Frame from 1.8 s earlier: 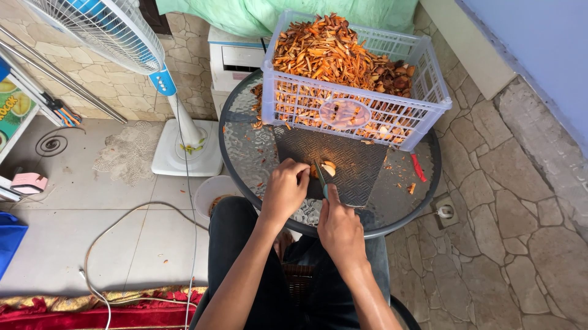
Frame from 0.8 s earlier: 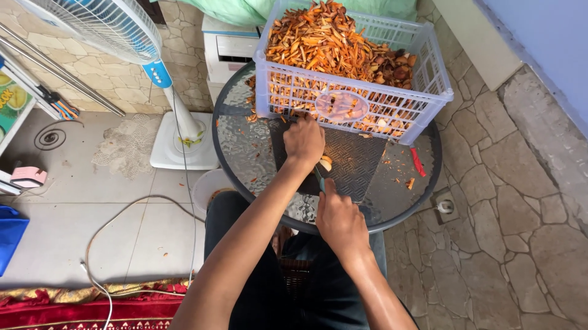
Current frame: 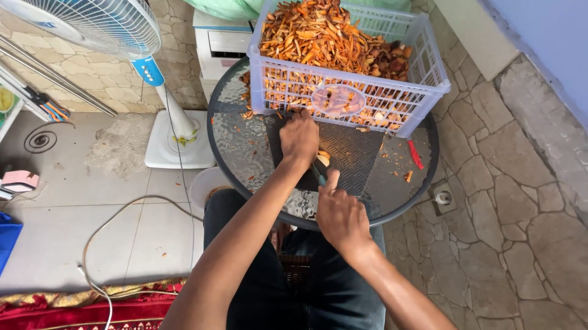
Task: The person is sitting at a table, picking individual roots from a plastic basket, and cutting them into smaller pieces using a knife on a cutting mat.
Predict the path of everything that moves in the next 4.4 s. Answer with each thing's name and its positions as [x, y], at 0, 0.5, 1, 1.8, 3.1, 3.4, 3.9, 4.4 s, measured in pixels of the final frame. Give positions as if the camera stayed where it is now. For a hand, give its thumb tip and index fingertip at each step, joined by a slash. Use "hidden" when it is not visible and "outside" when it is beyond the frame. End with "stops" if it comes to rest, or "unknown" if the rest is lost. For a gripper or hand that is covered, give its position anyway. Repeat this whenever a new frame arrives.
left hand: [311, 123]/[305, 121] [303, 114]/[303, 123] [311, 134]/[306, 142] [310, 161]/[306, 156] [308, 163]/[307, 158] [307, 162]/[305, 157] [309, 160]/[303, 156] [298, 162]/[298, 164]
right hand: [322, 190]/[335, 170] [326, 194]/[332, 172] [321, 198]/[332, 179] [327, 189]/[337, 178] [319, 191]/[328, 171] [319, 192]/[327, 176] [324, 203]/[333, 183] [321, 200]/[334, 180]

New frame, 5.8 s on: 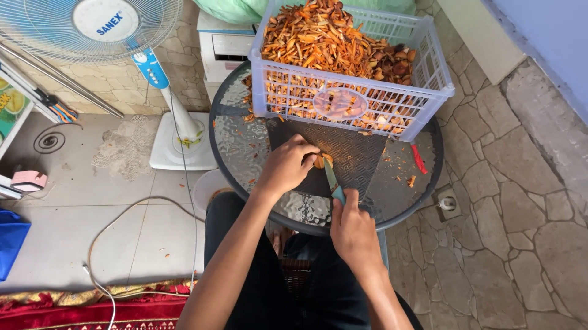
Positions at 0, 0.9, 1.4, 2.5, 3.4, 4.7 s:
teal paring knife: [334, 183] [330, 178] [327, 176] [329, 171] [336, 164] [353, 132]
orange root chunk: [319, 161] [319, 160] [318, 161] [318, 161] [318, 147] [328, 151]
left hand: [314, 156]/[318, 154] [308, 156]/[315, 157] [309, 146]/[306, 151] [328, 127]/[320, 134] [323, 149]/[320, 154] [328, 149]/[330, 151]
right hand: [337, 202]/[343, 197] [332, 196]/[343, 187] [330, 194]/[341, 184] [331, 188]/[344, 179] [341, 174]/[342, 190] [334, 145]/[332, 146]

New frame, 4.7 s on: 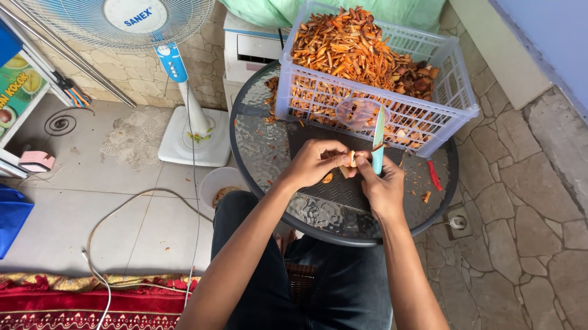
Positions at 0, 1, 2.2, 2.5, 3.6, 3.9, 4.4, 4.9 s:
teal paring knife: [379, 144] [369, 176] [332, 187] stops
orange root chunk: [352, 159] hidden [364, 171] stops
left hand: [353, 158]/[355, 160] [323, 176]/[323, 174] [321, 181]/[322, 175] [320, 180]/[321, 176] [319, 187]/[316, 195] [323, 149]/[321, 144] [349, 134]/[340, 152] [345, 134]/[339, 155]
right hand: [359, 154]/[356, 155] [364, 187]/[365, 204] [335, 214]/[339, 184] [334, 214]/[339, 185] [328, 218]/[336, 189] stops

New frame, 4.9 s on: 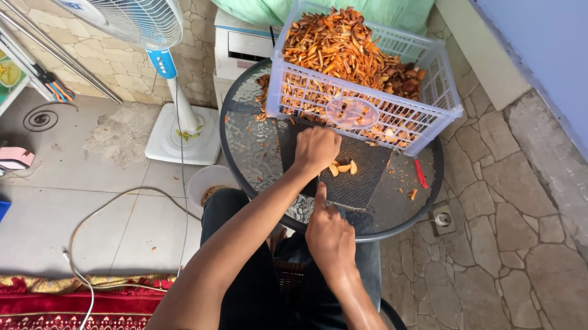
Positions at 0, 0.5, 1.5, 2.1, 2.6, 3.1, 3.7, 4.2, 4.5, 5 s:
teal paring knife: [320, 182] [321, 184] [324, 184] [324, 185] [323, 183] [322, 184] [329, 184] [324, 185] [326, 187] [337, 181]
left hand: [334, 132]/[329, 152] [327, 123]/[323, 145] [335, 130]/[326, 150] [335, 130]/[326, 151] [341, 131]/[326, 151] [335, 147]/[329, 152] [330, 127]/[328, 145] [327, 137]/[316, 153] [322, 169]/[309, 166] [315, 170]/[307, 172]
right hand: [319, 214]/[324, 185] [330, 201]/[327, 179] [324, 209]/[331, 182] [322, 209]/[329, 183] [320, 209]/[328, 184] [324, 214]/[327, 185] [339, 197]/[334, 180] [328, 205]/[329, 185] [331, 204]/[333, 186] [340, 203]/[343, 182]

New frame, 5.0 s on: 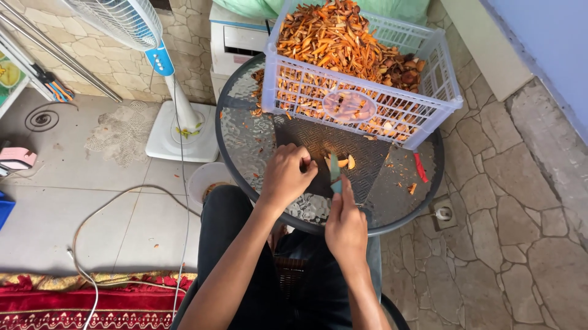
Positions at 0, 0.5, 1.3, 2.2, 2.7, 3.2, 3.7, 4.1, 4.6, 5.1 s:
teal paring knife: [335, 176] [357, 177] [340, 151] [350, 171] [358, 186] [354, 185] [340, 184] [335, 184] stops
small orange root piece: [308, 166] [323, 169] [328, 163] [314, 168] hidden hidden hidden hidden hidden hidden
left hand: [314, 165]/[305, 167] [322, 170]/[318, 170] [321, 164]/[326, 161] [320, 173]/[319, 170] [299, 161]/[303, 150] [328, 174]/[324, 170] [322, 173]/[324, 163] [322, 174]/[322, 166] [323, 173]/[321, 174] [324, 172]/[323, 174]
right hand: [339, 197]/[342, 177] [347, 195]/[345, 190] [327, 167]/[330, 164] [342, 183]/[346, 182] [351, 202]/[350, 202] [353, 202]/[348, 200] [343, 206]/[344, 194] [336, 203]/[340, 190] stops

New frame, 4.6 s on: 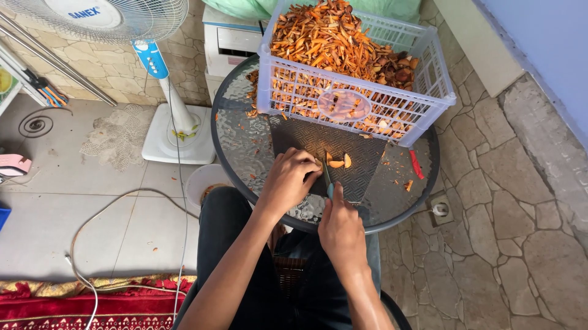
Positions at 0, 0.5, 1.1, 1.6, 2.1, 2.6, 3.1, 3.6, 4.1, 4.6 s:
right hand: [329, 203]/[338, 186] [333, 201]/[335, 185] [331, 205]/[336, 187] [331, 207]/[333, 188] [327, 198]/[333, 183] [328, 199]/[335, 183] [326, 203]/[333, 187] [320, 202]/[329, 186] [323, 191]/[331, 176] [333, 191]/[334, 179]

